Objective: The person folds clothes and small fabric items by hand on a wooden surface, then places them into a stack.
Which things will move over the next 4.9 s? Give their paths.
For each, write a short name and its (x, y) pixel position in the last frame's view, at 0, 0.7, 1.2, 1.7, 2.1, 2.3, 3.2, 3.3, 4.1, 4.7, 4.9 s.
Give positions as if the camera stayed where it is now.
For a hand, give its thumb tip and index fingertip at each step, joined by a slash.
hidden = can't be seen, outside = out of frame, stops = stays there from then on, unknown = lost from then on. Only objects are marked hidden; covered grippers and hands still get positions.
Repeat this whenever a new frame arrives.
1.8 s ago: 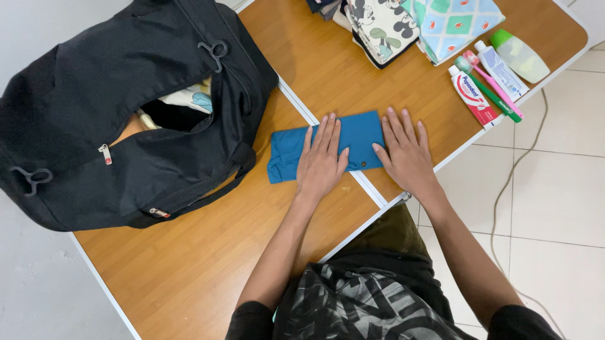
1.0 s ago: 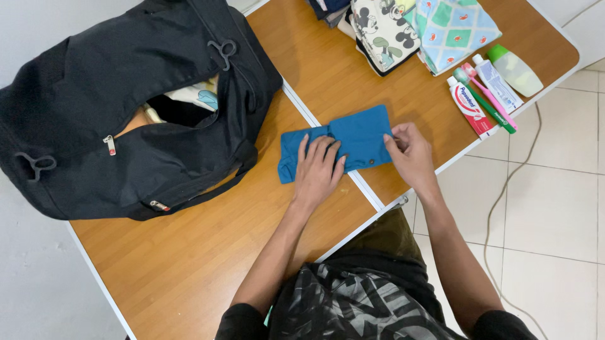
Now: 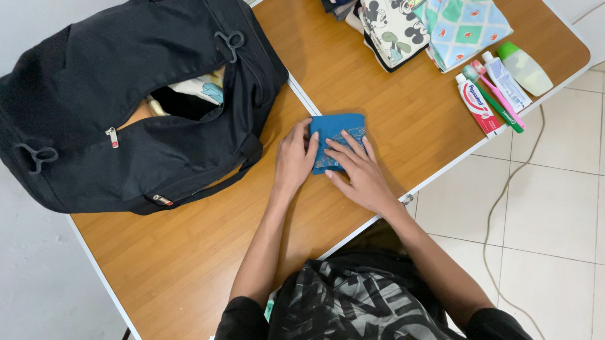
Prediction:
left hand: (316, 133)/(310, 120) (317, 133)/(314, 113) (364, 152)/(356, 121) (351, 149)/(347, 121) (341, 148)/(339, 121) (335, 153)/(331, 125) (343, 143)/(343, 115) (343, 142)/(343, 114) (328, 157)/(317, 129) (344, 139)/(340, 113) (341, 139)/(338, 112)
right hand: (327, 173)/(325, 153) (372, 119)/(371, 112) (367, 112)/(370, 111) (370, 120)/(363, 111) (355, 144)/(357, 118) (354, 145)/(358, 117) (351, 148)/(368, 118) (353, 145)/(369, 117) (349, 139)/(355, 110) (350, 141)/(357, 112) (353, 143)/(362, 115)

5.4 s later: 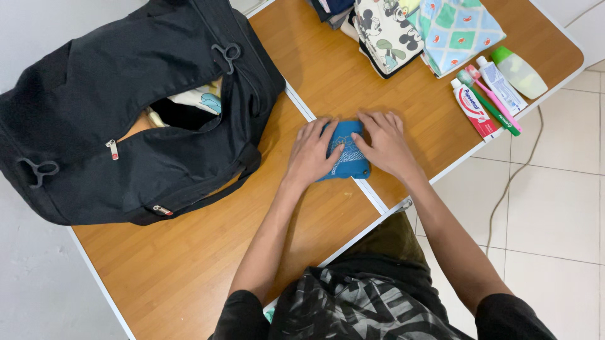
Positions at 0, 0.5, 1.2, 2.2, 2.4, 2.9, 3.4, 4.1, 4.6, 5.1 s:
teal blue printed garment: (345, 150) (339, 155) (348, 111) (350, 145) (347, 145) (344, 145) (352, 138) (351, 137) (381, 113) (424, 58)
left hand: (340, 147)/(336, 119) (327, 149)/(322, 132) (328, 127)/(339, 110) (353, 141)/(341, 113) (349, 146)/(338, 116) (334, 157)/(324, 127) (329, 124)/(328, 113) (336, 144)/(325, 141) (362, 121)/(349, 113) (401, 75)/(397, 63)
right hand: (354, 136)/(360, 112) (351, 142)/(356, 124) (374, 136)/(368, 116) (357, 134)/(352, 111) (355, 135)/(351, 111) (357, 137)/(358, 114) (369, 142)/(379, 132) (367, 141)/(378, 136) (403, 111)/(414, 101) (444, 67)/(453, 44)

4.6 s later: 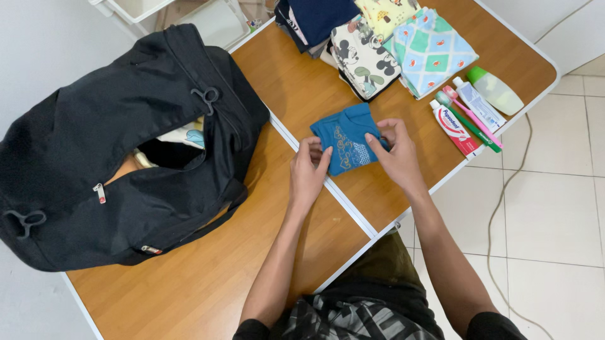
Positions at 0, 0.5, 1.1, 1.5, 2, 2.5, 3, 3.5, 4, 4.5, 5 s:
teal blue printed garment: (348, 139) (382, 88) (392, 16) (384, 13) (380, 3) (380, 5) (369, 7) stops
left hand: (331, 148)/(318, 141) (364, 101)/(359, 90) (383, 35)/(378, 17) (383, 37)/(370, 12) (382, 35)/(378, 12) (382, 41)/(372, 14) (372, 26)/(372, 17) (303, 92)/(305, 86) (204, 163)/(208, 158) (161, 179)/(150, 173) (155, 183)/(145, 174)
right hand: (369, 136)/(379, 125) (405, 91)/(411, 69) (419, 13)/(420, 7) outside (405, 8)/outside (393, 27)/(395, 6) (393, 18)/(392, 7) (338, 65)/(332, 62) (230, 133)/(225, 129) (154, 182)/(149, 170) (172, 185)/(176, 175)

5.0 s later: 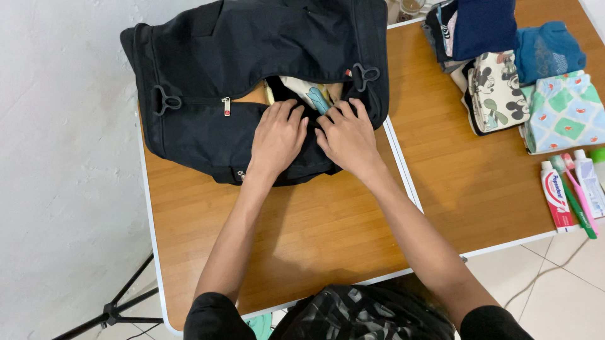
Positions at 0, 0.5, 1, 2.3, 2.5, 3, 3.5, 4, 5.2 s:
yellow printed baby onesie: (270, 94) (278, 94) (288, 95) (314, 84) (319, 87) (319, 87) (325, 65) (358, 97) (415, 183)
left hand: (306, 119)/(301, 107) (274, 107)/(272, 100) (282, 106)/(276, 98) (294, 118)/(288, 104) (312, 99)/(299, 74) (309, 91)/(303, 85) (311, 56)/(293, 36) (335, 110)/(316, 73) (423, 188)/(424, 169)
right hand: (317, 129)/(323, 121) (285, 92)/(286, 87) (293, 102)/(300, 103) (334, 85)/(340, 81) (331, 95)/(329, 71) (324, 103)/(328, 79) (326, 103)/(328, 81) (398, 96)/(398, 80) (431, 186)/(428, 184)

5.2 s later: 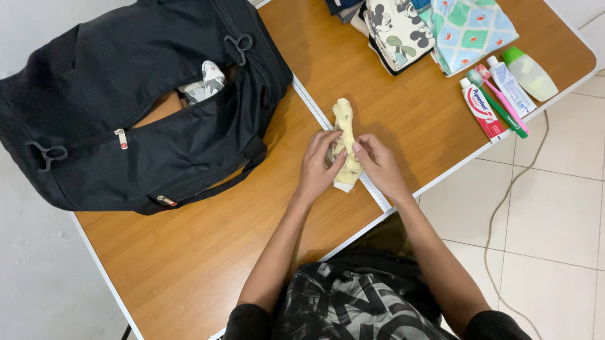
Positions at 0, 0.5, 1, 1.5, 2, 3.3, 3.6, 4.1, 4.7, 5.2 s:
yellow printed baby onesie: (345, 146) (344, 151) (351, 146) (354, 141) (365, 141) (349, 133) (351, 134) (357, 139) (360, 142) (362, 151)
left hand: (346, 151)/(340, 132) (344, 151)/(334, 147) (353, 151)/(352, 135) (340, 149)/(331, 145) (313, 166)/(302, 154) (336, 152)/(338, 134) (328, 152)/(333, 135) (333, 147)/(330, 133) (347, 160)/(350, 145) (333, 147)/(332, 142)
right hand: (354, 146)/(352, 145) (360, 146)/(353, 148) (358, 146)/(355, 147) (379, 140)/(369, 144) (403, 106)/(400, 93) (368, 153)/(373, 146) (388, 149)/(385, 138) (383, 143)/(382, 131) (369, 160)/(364, 133) (385, 148)/(383, 135)

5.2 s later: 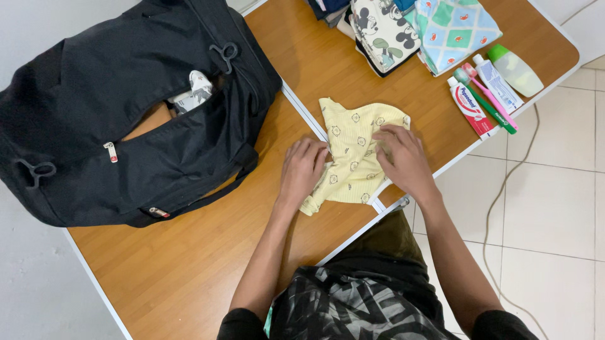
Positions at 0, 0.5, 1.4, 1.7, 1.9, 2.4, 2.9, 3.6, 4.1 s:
yellow printed baby onesie: (354, 155) (359, 160) (356, 156) (345, 155) (344, 153) (348, 146) (349, 139) (344, 123) (351, 119)
left hand: (326, 152)/(324, 147) (341, 152)/(343, 131) (334, 141)/(328, 120) (305, 145)/(305, 126) (304, 145)/(298, 124) (313, 149)/(309, 128) (336, 164)/(325, 142) (292, 152)/(294, 136) (297, 145)/(292, 131)
right hand: (377, 151)/(374, 138) (347, 113)/(350, 98) (373, 127)/(373, 111) (371, 153)/(379, 129) (382, 159)/(378, 132) (389, 142)/(389, 124) (370, 153)/(381, 127) (372, 133)/(375, 115) (317, 179)/(316, 170)

